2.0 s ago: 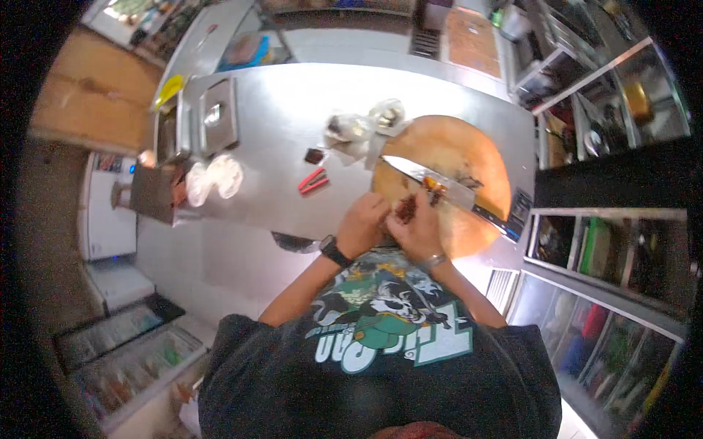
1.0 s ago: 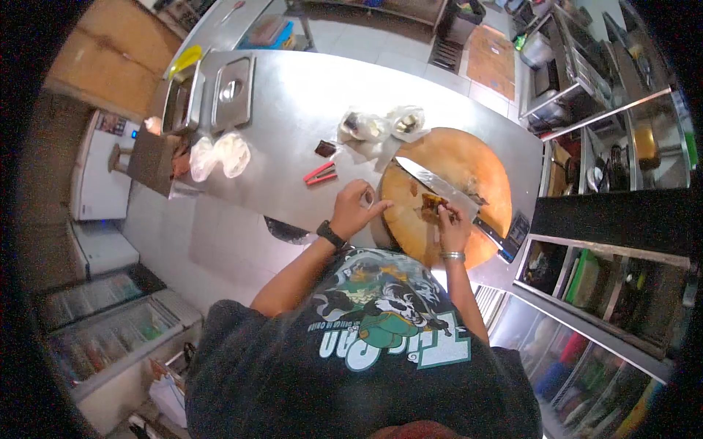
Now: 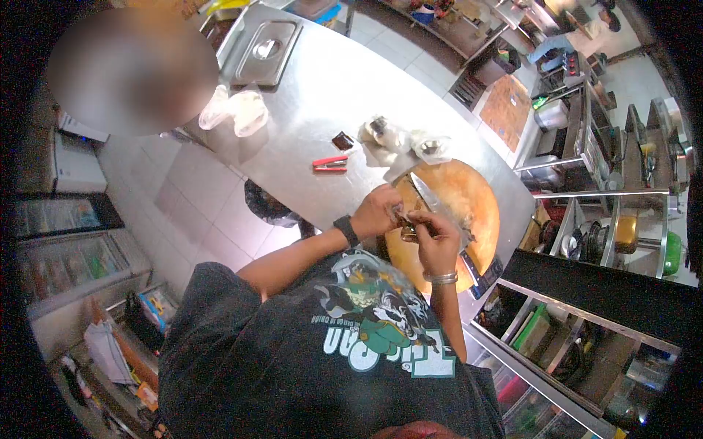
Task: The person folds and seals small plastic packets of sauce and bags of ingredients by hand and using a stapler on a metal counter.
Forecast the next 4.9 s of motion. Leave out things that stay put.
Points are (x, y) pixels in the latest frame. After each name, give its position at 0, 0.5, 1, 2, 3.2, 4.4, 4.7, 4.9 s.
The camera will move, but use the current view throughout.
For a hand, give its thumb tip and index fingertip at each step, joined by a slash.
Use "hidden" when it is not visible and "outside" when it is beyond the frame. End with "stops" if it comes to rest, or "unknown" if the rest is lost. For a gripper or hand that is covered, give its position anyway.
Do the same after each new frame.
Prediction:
small dark sauce packet: (397, 212) hidden hidden hidden hidden (405, 231) hidden hidden
left hand: (402, 216)/(395, 208) (398, 223)/(396, 209) (404, 223)/(400, 208) (393, 221)/(402, 209) (406, 230)/(403, 217) (412, 238)/(418, 222) (412, 234)/(413, 219) (409, 235)/(403, 227)
right hand: (417, 223)/(411, 215) (393, 235)/(402, 214) (406, 225)/(400, 212) (407, 225)/(398, 217) (404, 230)/(403, 222) (419, 238)/(416, 223) (420, 238)/(413, 231) (419, 245)/(412, 239)

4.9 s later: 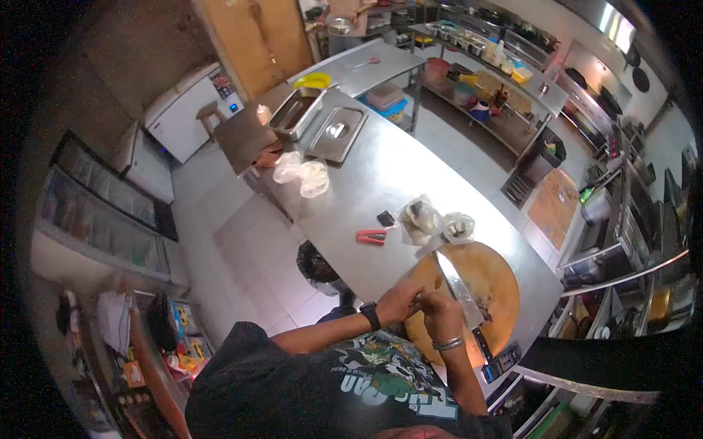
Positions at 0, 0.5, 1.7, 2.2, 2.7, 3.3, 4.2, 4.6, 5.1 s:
small dark sauce packet: hidden hidden (267, 303) (251, 302) (253, 302) (247, 304) (250, 308) (255, 307) (248, 307)
left hand: (422, 299)/(418, 292) (398, 305)/(393, 299) (277, 308)/(271, 301) (261, 305)/(256, 299) (258, 304)/(254, 297) (261, 306)/(254, 300) (259, 311)/(260, 304) (266, 311)/(261, 304) (261, 309)/(256, 302)
right hand: (427, 307)/(422, 300) (399, 311)/(397, 306) (276, 311)/(270, 304) (258, 303)/(253, 305) (260, 304)/(256, 302) (247, 306)/(243, 306) (245, 309)/(252, 308) (254, 309)/(256, 308) (249, 308)/(244, 300)

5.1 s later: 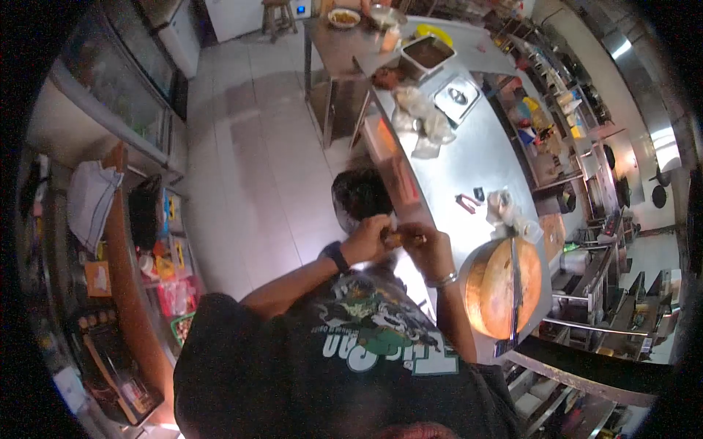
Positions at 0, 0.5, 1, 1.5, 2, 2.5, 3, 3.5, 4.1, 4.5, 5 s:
small dark sauce packet: (388, 236) (387, 230) (346, 208) (343, 208) (351, 201) (380, 221) (400, 233) (397, 236) (402, 245) (399, 242) (403, 232)
sauce-stained plastic wrapper: (395, 238) (403, 228) (409, 220) (398, 212) (399, 213) hidden hidden hidden hidden hidden hidden
left hand: (399, 242)/(389, 232) (398, 239)/(392, 230) (362, 219)/(356, 206) (335, 195)/(347, 198) (344, 192)/(354, 194) (378, 207)/(387, 214) (402, 217)/(409, 224) (398, 225)/(399, 228) (402, 238)/(402, 236) (396, 236)/(394, 237) (404, 228)/(403, 226)
right hand: (404, 240)/(402, 229) (403, 238)/(402, 231) (424, 214)/(409, 212) (421, 210)/(397, 205) (420, 208)/(400, 208) (392, 216)/(395, 213) (413, 231)/(412, 230) (409, 235)/(409, 234) (410, 244)/(415, 244) (401, 244)/(408, 240) (408, 234)/(414, 231)

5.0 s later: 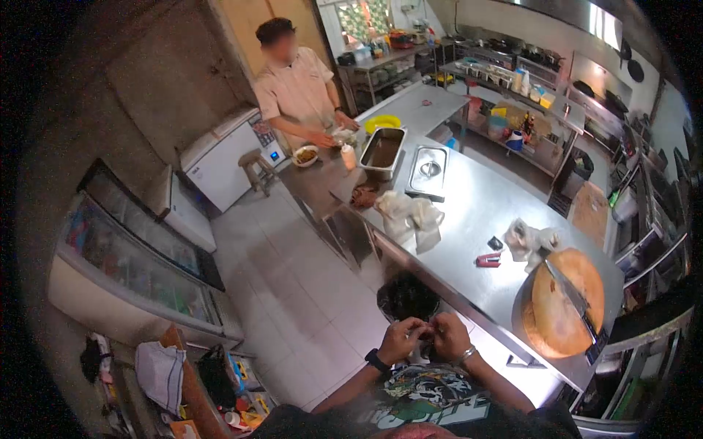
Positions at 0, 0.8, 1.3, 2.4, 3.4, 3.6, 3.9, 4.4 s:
small dark sauce packet: (426, 331) (447, 246) (451, 226) hidden hidden hidden hidden hidden
small dark sauce packet: (495, 244) (495, 244) (495, 244) (490, 245) (401, 204) (411, 222) hidden hidden
clear plastic bag of pale ingredients: (394, 210) (394, 210) (394, 210) (391, 204) (394, 217) (405, 233) (425, 239) (429, 233)
left hand: (424, 329)/(424, 327) (442, 240)/(438, 237) (426, 214)/(432, 205) (396, 212)/(395, 201) (387, 204)/(392, 191) (395, 213)/(404, 203) (405, 219)/(416, 209) (426, 237)/(412, 201)
right hand: (432, 330)/(436, 326) (454, 245)/(458, 247) (460, 226)/(459, 228) (488, 250)/(498, 249) (414, 208)/(410, 207) (422, 219)/(419, 217) (443, 213)/(439, 213) (443, 197)/(443, 193)

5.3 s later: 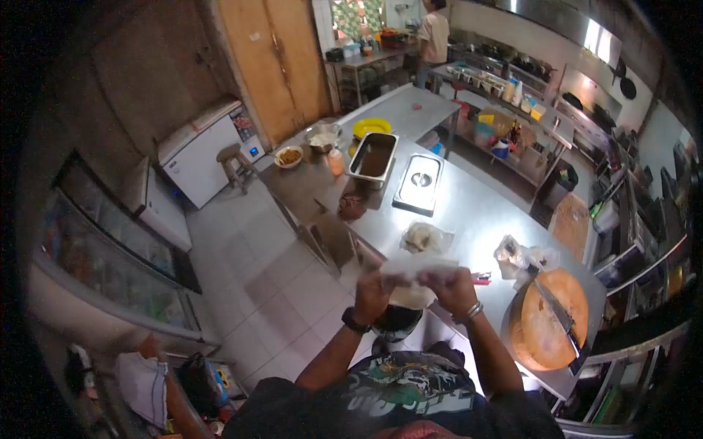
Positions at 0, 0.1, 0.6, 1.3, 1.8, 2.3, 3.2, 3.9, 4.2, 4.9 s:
clear plastic bag of pale ingredients: (414, 285) (417, 282) (513, 287) (551, 298) (519, 293) (512, 296) (501, 302) stops
left hand: (398, 283)/(399, 276) (390, 276)/(390, 269) (501, 262)/(501, 270) (530, 280)/(531, 281) (512, 274)/(512, 270) (493, 302)/(498, 289) (488, 295)/(489, 292) (487, 288)/(487, 289) (484, 295)/(483, 294) (487, 306)/(488, 295)
right hand: (421, 278)/(423, 273) (429, 278)/(431, 274) (530, 283)/(524, 281) (562, 297)/(556, 299) (528, 299)/(533, 297) (519, 313)/(524, 298) (511, 303)/(511, 301) (510, 298)/(509, 297) (503, 304)/(504, 298) (501, 303)/(503, 292)

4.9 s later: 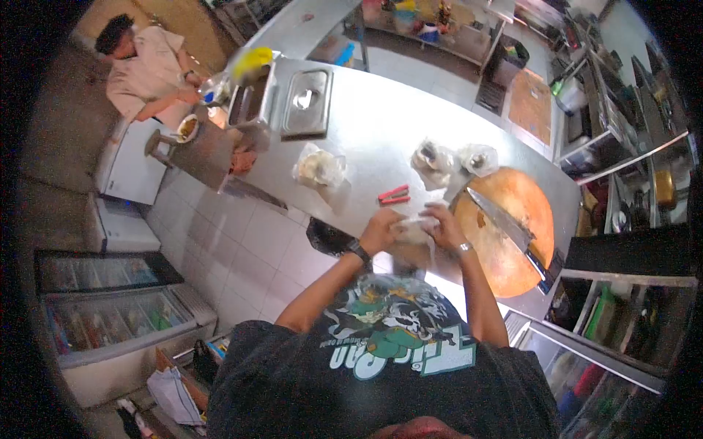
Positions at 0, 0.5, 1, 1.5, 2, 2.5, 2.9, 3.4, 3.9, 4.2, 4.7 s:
left hand: (404, 235)/(405, 221) (406, 236)/(412, 219) (405, 235)/(412, 213) (414, 238)/(404, 204) (410, 232)/(400, 207) (413, 234)/(402, 212) (403, 234)/(402, 216) (401, 228)/(402, 225) (403, 239)/(402, 225) (401, 237)/(400, 227) (391, 228)/(390, 225)
right hand: (422, 229)/(423, 215) (419, 237)/(425, 223) (418, 234)/(424, 222) (418, 232)/(438, 199) (417, 232)/(436, 203) (416, 234)/(439, 202) (429, 234)/(431, 222) (433, 228)/(432, 223) (432, 234)/(430, 223) (432, 232)/(432, 224) (397, 201)/(391, 186)

